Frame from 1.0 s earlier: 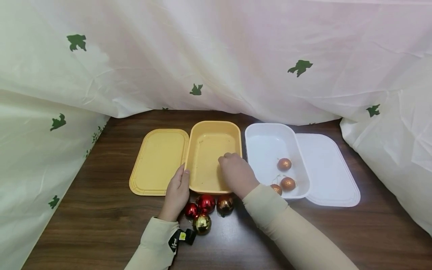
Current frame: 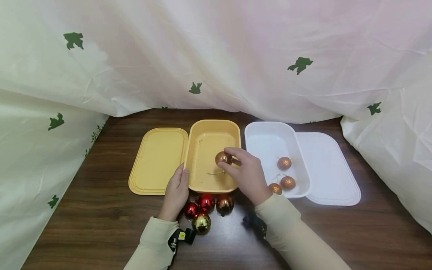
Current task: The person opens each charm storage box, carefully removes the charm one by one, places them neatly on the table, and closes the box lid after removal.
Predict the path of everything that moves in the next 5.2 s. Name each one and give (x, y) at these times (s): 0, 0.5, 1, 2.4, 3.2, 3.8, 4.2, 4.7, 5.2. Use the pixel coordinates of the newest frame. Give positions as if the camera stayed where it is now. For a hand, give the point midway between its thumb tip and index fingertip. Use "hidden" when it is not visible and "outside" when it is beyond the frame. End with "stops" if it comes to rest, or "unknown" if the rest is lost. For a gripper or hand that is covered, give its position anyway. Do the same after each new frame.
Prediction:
shiny bronze ball ornament: (223, 159) (223, 169) (226, 183) (222, 220) (220, 222) (220, 222) (219, 226) stops
right hand: (224, 159) (224, 169) (227, 184) (221, 226) (220, 227) (221, 228) (220, 231) (237, 217) (276, 189)

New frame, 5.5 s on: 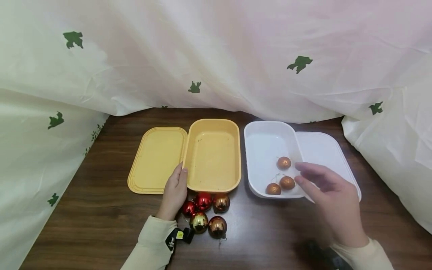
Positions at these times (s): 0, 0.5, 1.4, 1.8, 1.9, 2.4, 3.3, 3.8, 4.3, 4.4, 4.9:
shiny bronze ball ornament: (217, 227) (217, 227) (217, 227) (217, 227) (222, 225) (233, 227) (237, 248) stops
right hand: (303, 173) (315, 167) (311, 170) stops

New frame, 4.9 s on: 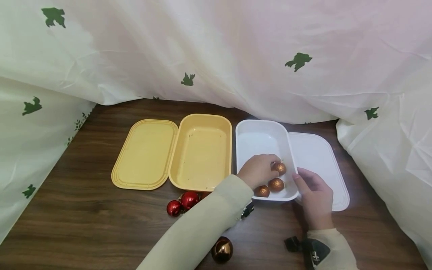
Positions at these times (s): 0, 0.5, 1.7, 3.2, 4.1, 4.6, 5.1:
glittery copper ball ornament: (279, 168) (281, 177) (284, 171) (264, 221) (259, 218) stops
left hand: (285, 170) (288, 177) (291, 173) (271, 228) (262, 224) stops

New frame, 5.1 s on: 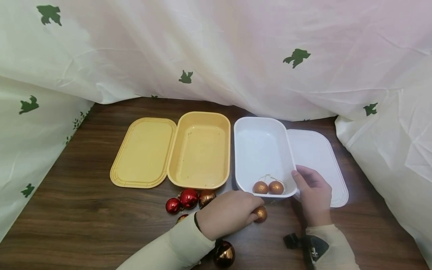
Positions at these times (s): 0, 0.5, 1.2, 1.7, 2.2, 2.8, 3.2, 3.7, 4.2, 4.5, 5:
glittery copper ball ornament: (261, 187) (261, 187) (261, 187) hidden hidden (263, 187) (263, 186) (265, 183) (267, 187) (267, 193) (262, 204)
left hand: (261, 218) (274, 209) (275, 183) (274, 180) (268, 187) (266, 188) (266, 187) (273, 183) (274, 186) (275, 195) (269, 205)

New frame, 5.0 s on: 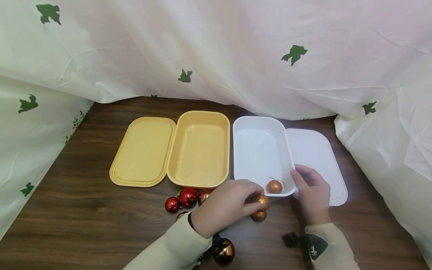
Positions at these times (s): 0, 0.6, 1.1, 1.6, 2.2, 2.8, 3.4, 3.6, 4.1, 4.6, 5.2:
glittery copper ball ornament: (259, 214) (259, 214) (266, 214) stops
glittery copper ball ornament: (261, 202) (257, 208) (254, 211) stops
left hand: (269, 203) (262, 209) (261, 213) (261, 215) (261, 216) (264, 211) (275, 198) (279, 194) (283, 184) stops

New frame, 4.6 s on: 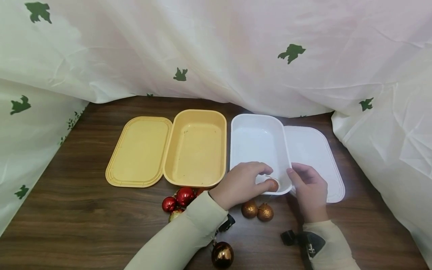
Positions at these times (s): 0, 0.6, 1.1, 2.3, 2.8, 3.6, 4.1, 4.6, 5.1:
glittery copper ball ornament: (272, 184) (272, 184) (273, 184) (274, 182) (273, 174) (280, 202) (269, 219) (259, 219) (255, 217)
left hand: (279, 180) (282, 181) (283, 186) (281, 183) (281, 172) (284, 201) (275, 221) (266, 223) (263, 223)

